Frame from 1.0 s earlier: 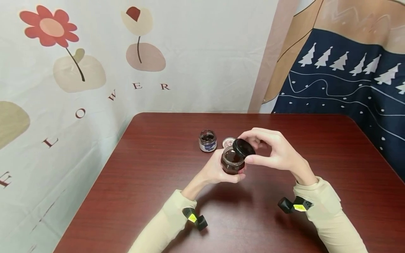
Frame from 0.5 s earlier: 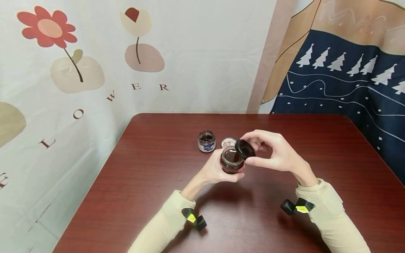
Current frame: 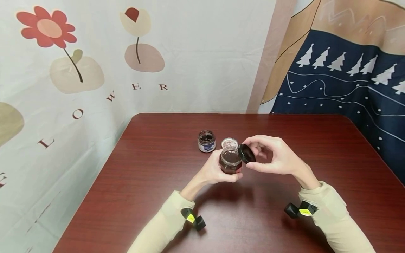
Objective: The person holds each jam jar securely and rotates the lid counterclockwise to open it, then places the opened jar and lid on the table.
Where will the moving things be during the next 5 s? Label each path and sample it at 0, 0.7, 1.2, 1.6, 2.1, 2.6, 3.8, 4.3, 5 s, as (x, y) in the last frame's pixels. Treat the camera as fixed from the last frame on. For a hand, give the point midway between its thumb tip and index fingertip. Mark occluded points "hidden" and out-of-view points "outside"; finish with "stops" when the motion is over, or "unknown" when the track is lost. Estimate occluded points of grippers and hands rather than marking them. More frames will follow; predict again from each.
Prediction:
glass jar of brown jam: (230, 161) (226, 159) (221, 159) (217, 157) (216, 156) (213, 154) stops
black jar lid with white inside: (247, 154) (247, 154) (245, 156) (244, 156) (244, 157) (244, 155) (241, 161) (240, 164) (239, 165)
left hand: (236, 171) (232, 166) (228, 166) (225, 163) (222, 160) (218, 157) (215, 155) stops
right hand: (241, 156) (241, 157) (240, 159) (238, 159) (239, 160) (239, 158) (235, 162) (235, 165) (235, 166)

